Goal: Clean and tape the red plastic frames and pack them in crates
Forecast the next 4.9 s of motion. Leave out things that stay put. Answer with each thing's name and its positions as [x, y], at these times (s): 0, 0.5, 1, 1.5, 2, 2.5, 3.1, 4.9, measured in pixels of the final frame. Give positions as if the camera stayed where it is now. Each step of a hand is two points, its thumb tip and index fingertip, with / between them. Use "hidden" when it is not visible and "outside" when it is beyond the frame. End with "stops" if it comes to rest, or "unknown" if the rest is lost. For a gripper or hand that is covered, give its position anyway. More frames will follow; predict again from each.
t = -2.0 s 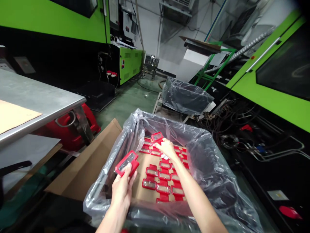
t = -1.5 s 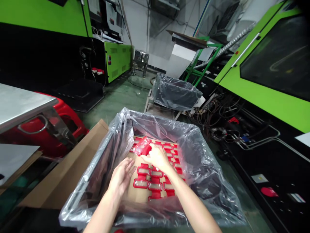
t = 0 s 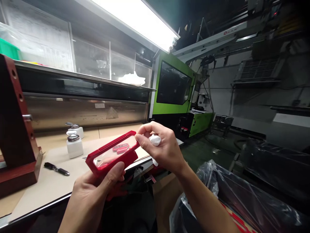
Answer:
red plastic frame: [113, 154] [89, 144] [53, 106] [19, 46] hidden hidden hidden hidden
white wiping cloth: [155, 144] [119, 164] [115, 135] [91, 120] hidden hidden [66, 98] hidden
right hand: [136, 139]/[137, 139] [102, 156]/[100, 157] [105, 84]/[100, 99] [87, 25]/[82, 52] unknown

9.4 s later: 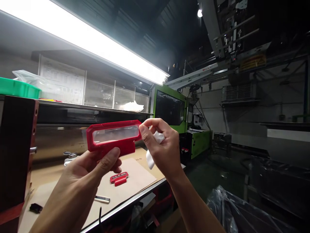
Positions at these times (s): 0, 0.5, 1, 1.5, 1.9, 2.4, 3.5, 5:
red plastic frame: [114, 138] [110, 134] [95, 124] [92, 129] [90, 134] [92, 136] [103, 73] [89, 157]
white wiping cloth: [154, 150] [133, 162] [139, 151] [126, 156] [119, 160] [123, 159] [120, 137] [120, 180]
left hand: [119, 153]/[116, 153] [116, 145]/[120, 142] [94, 135]/[104, 134] [97, 141]/[99, 139] [94, 145]/[97, 144] [98, 148]/[99, 146] [99, 80]/[113, 82] [84, 175]/[98, 162]
right hand: [141, 128]/[142, 131] [119, 155]/[113, 150] [133, 113]/[127, 120] [113, 110]/[116, 125] [104, 113]/[107, 125] [112, 111]/[116, 128] [108, 94]/[118, 101] [101, 157]/[106, 169]

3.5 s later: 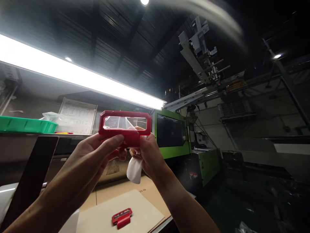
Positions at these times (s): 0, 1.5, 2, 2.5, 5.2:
red plastic frame: [125, 127] [105, 188] outside outside hidden
white wiping cloth: [135, 169] [131, 210] outside outside hidden
left hand: [125, 135]/[130, 130] [103, 206]/[111, 193] outside outside unknown
right hand: [127, 138]/[133, 142] [116, 187]/[118, 200] outside outside unknown

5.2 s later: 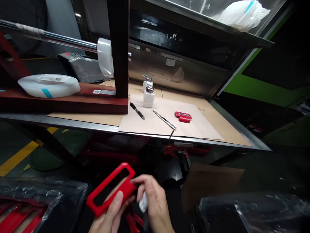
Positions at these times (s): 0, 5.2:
white wiping cloth: [144, 203] [119, 164]
right hand: [146, 179]/[135, 186] [120, 171]/[116, 172]

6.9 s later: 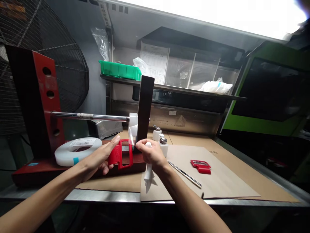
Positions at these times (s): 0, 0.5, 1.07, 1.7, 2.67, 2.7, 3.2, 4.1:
red plastic frame: [121, 155] [130, 153] [130, 153] [131, 152] [131, 151] [131, 151] [129, 153] [127, 155]
white wiping cloth: [149, 171] [156, 193] [157, 193] [158, 194] [169, 172] [170, 172] [196, 179] [176, 144]
slim metal utility knife: [185, 175] [185, 175] [185, 175] [185, 175] [185, 175] [185, 175] [185, 175] [143, 138]
left hand: [123, 137]/[126, 147] [138, 145]/[130, 151] [140, 147]/[132, 150] [139, 147]/[131, 148] [139, 147]/[132, 148] [139, 147]/[131, 148] [138, 146]/[129, 151] [134, 141]/[128, 149]
right hand: [135, 145]/[138, 148] [137, 163]/[140, 166] [137, 165]/[140, 169] [139, 165]/[142, 169] [145, 173]/[130, 165] [145, 174]/[130, 165] [175, 162]/[177, 165] [151, 138]/[150, 140]

